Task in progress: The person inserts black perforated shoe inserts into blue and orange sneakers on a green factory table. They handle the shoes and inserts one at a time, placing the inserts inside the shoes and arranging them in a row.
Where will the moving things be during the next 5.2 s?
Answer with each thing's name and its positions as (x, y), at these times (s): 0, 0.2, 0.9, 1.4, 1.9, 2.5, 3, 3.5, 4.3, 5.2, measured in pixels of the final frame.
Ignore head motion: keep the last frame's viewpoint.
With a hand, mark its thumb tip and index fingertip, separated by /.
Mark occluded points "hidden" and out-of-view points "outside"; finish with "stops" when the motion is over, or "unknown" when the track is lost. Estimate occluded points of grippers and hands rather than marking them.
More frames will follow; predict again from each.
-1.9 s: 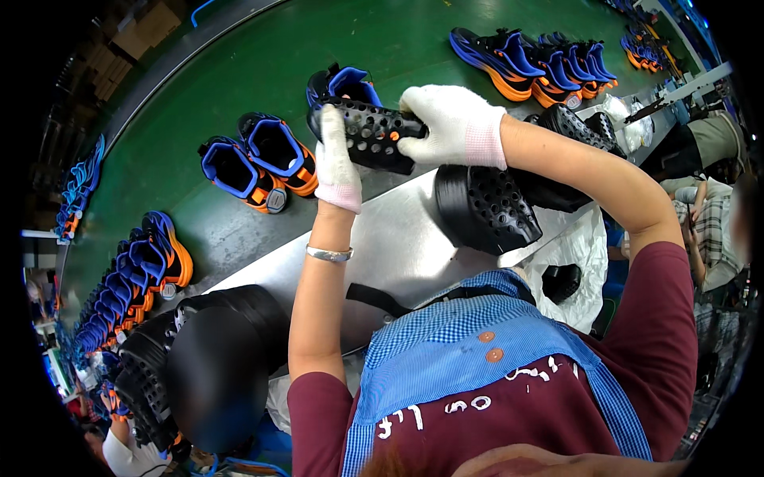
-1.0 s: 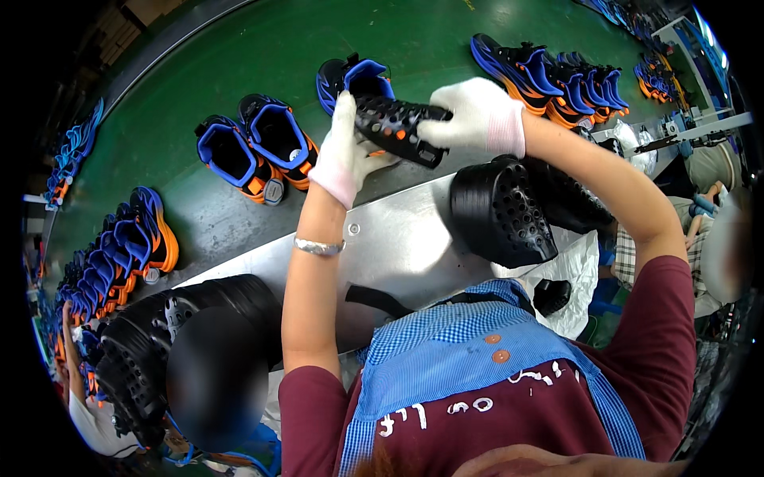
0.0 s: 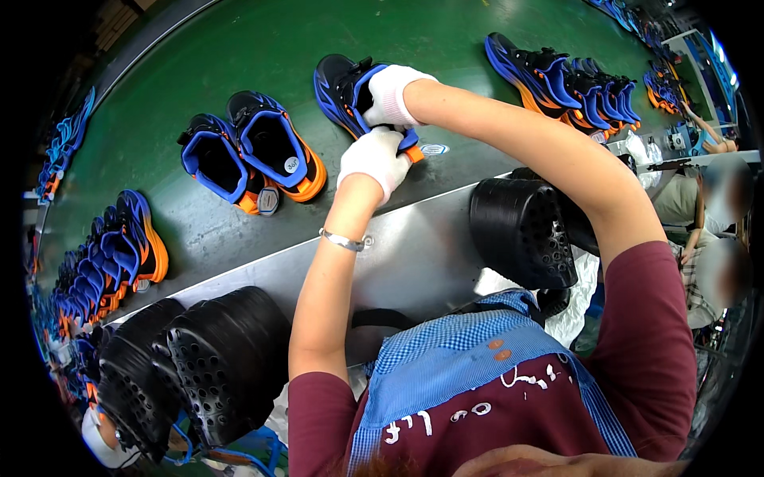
blue and orange sneaker: (356, 101) (352, 103) (350, 113) (317, 119) stops
blue and orange sneaker: (525, 75) (525, 75) (525, 75) (525, 75) (519, 89) (405, 82) (405, 82) (405, 82) (403, 94) (417, 112)
black perforated shoe insert: hidden hidden hidden (639, 182) (631, 181) (663, 184) (553, 157) (485, 126) (420, 99) hidden
left hand: (411, 150)/(399, 148) (414, 153)/(395, 151) (377, 147)/(354, 143) (514, 118)/(525, 87) (529, 116)/(525, 106) (437, 131)/(440, 101) (554, 161)/(547, 132) (488, 128)/(487, 123) (448, 141)/(440, 132) (446, 155)/(430, 148)
right hand: (373, 116)/(383, 111) (362, 113)/(364, 106) (558, 106)/(557, 91) (644, 198)/(651, 188) (627, 203)/(639, 196) (659, 202)/(669, 200) (597, 215)/(612, 173) (525, 155)/(539, 138) (436, 101)/(443, 97) (415, 103)/(413, 97)

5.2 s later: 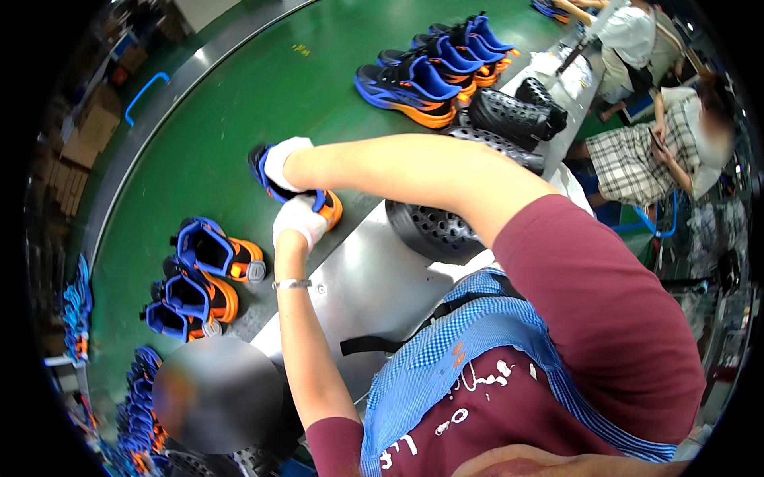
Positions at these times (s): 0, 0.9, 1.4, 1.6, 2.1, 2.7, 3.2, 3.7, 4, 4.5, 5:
blue and orange sneaker: (294, 186) (275, 196) (261, 202) stops
blue and orange sneaker: (403, 93) (403, 93) (403, 93) (404, 104) (341, 132) (341, 132) (322, 145) (316, 146) (321, 148) (328, 149) (328, 152)
blue and orange sneaker: (430, 66) (430, 66) (430, 66) (430, 66) (430, 66) (430, 66) (430, 66) (430, 66) (430, 66) (430, 66) (390, 98)
black perforated shoe insert: (511, 113) (511, 113) (517, 111) (522, 110) (537, 83) (323, 168) (374, 135) hidden hidden hidden hidden
left hand: (328, 210)/(317, 211) (298, 198)/(287, 168) (425, 126)/(427, 99) (424, 132)/(415, 114) (354, 133)/(338, 114) (281, 144)/(308, 136) (378, 171)/(361, 150) (376, 168)/(366, 163) (384, 169)/(370, 171) (374, 163)/(364, 179) (373, 168)/(364, 182)
right hand: (279, 186)/(278, 180) (545, 115)/(538, 92) (544, 136)/(539, 110) (547, 137)/(546, 112) (556, 114)/(555, 82) (365, 193)/(372, 154) (400, 128)/(406, 114) (346, 148)/(341, 145) (321, 149)/(326, 145) (410, 88)/(419, 80) (396, 108)/(395, 103)

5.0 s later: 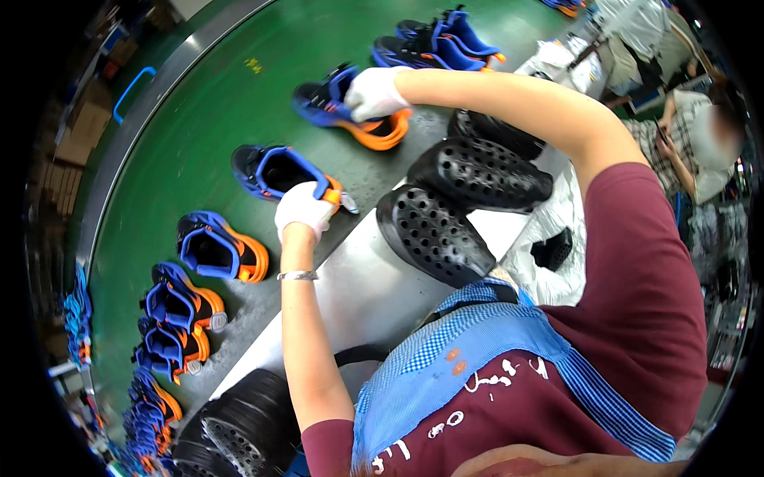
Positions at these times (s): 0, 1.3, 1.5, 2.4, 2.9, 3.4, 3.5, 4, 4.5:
blue and orange sneaker: (284, 176) (266, 194) stops
blue and orange sneaker: (349, 107) (361, 127) (361, 127) (333, 125) (327, 126) (331, 130) (321, 137) (313, 148) (313, 150)
blue and orange sneaker: (424, 54) (424, 54) (424, 54) (424, 54) (424, 54) (424, 54) (424, 54) (396, 91) (377, 135)
blue and orange sneaker: (460, 38) (460, 38) (460, 38) (460, 38) (460, 38) (460, 38) (456, 44) (441, 73) (409, 112)
black perforated shoe insert: hidden (570, 79) (442, 102) (374, 115) hidden hidden hidden hidden hidden
left hand: (336, 191)/(329, 206) (352, 156)/(330, 122) (405, 115)/(392, 80) (385, 161)/(369, 137) (387, 154)/(378, 154) (373, 155)/(361, 161) (360, 165)/(351, 170) (347, 175)/(345, 179) (349, 175)/(339, 177)
right hand: (356, 119)/(358, 110) (582, 107)/(591, 81) (516, 137)/(515, 83) (391, 104)/(412, 90) (343, 127)/(339, 122) (357, 110)/(368, 98) (402, 71)/(417, 61) (416, 70)/(426, 65) (392, 78)/(397, 78)

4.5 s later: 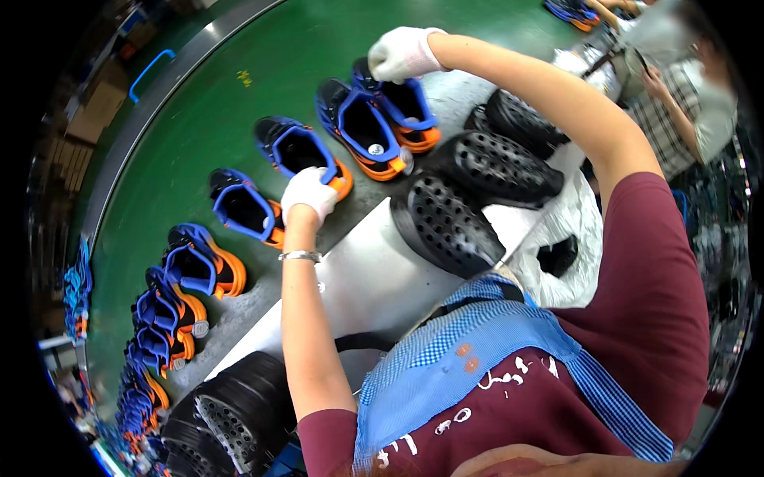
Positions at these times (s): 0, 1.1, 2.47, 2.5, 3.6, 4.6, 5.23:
blue and orange sneaker: (301, 155) (314, 166) stops
black perforated shoe insert: (525, 119) (525, 119) (530, 117) (530, 118) (537, 109) (551, 85) (570, 88)
left hand: (339, 182)/(328, 183) (349, 190)/(327, 161) (340, 182)/(321, 161) (340, 182)/(321, 162) (328, 175)/(305, 157) (539, 79)/(543, 83) (521, 83)/(492, 79)
right hand: (381, 78)/(388, 77) (565, 184)/(559, 148) (560, 137)/(554, 109) (559, 138)/(555, 109) (562, 130)/(560, 100) (609, 98)/(611, 80) (582, 114)/(587, 96)

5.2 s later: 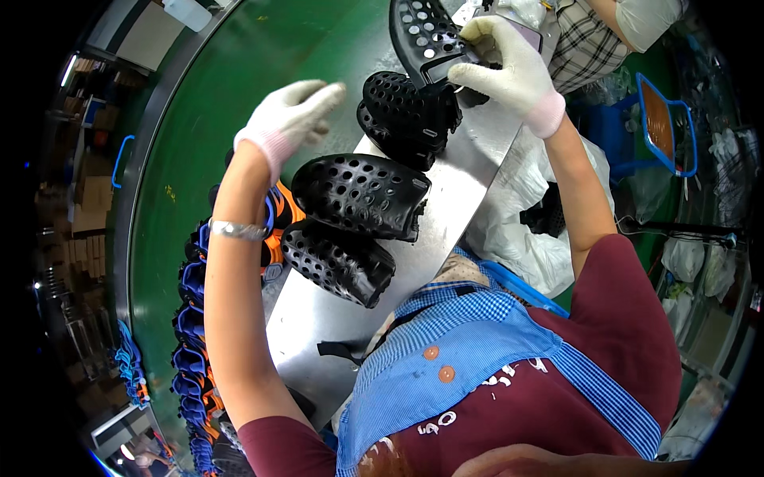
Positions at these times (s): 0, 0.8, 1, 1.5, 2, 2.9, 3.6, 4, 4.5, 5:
blue and orange sneaker: hidden hidden hidden (227, 237) (246, 219) (231, 244) (226, 253) stops
black perforated shoe insert: (430, 42) (180, 311) (197, 276) (229, 250) hidden hidden hidden hidden hidden hidden
black perforated shoe insert: hidden (473, 59) (473, 59) (473, 59) (473, 59) (473, 59) (492, 47) (493, 17) (248, 246) (256, 234)
left hand: (341, 87)/(328, 90) (147, 309)/(150, 279) (173, 282)/(190, 257) (270, 249)/(263, 245) (301, 229)/(301, 219) (269, 250)/(259, 254) (242, 282)/(218, 262) (239, 250)/(217, 231) (239, 263)/(244, 225) (251, 246)/(262, 228)
right hand: (452, 76)/(461, 39) (215, 322)/(222, 279) (211, 290)/(219, 255) (231, 245)/(243, 212) (254, 210)/(251, 205) (342, 48)/(342, 19) (503, 64)/(507, 41) (524, 34)/(523, 12) (270, 268)/(253, 231) (259, 257)/(271, 219)

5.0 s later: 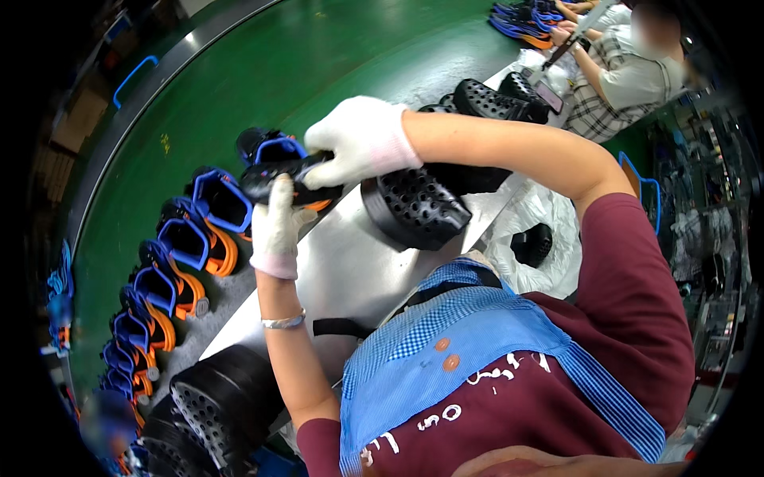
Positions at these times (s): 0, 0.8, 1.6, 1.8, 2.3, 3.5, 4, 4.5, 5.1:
blue and orange sneaker: (275, 150) (275, 164) (278, 175) (286, 174) stops
left hand: (290, 182)/(299, 175) (326, 192)/(312, 189) (312, 199)/(296, 178) (354, 227)/(323, 192) (426, 220)/(392, 187) (458, 104)/(458, 109) (444, 101)/(443, 103) (415, 135)/(417, 132) (370, 175)/(365, 167)
right hand: (316, 180)/(336, 153) (300, 175)/(301, 168) (402, 144)/(389, 115) (490, 148)/(485, 110) (507, 106)/(513, 79) (506, 125)/(495, 90) (499, 120)/(494, 94) (498, 118)/(495, 93) (558, 124)/(560, 120)

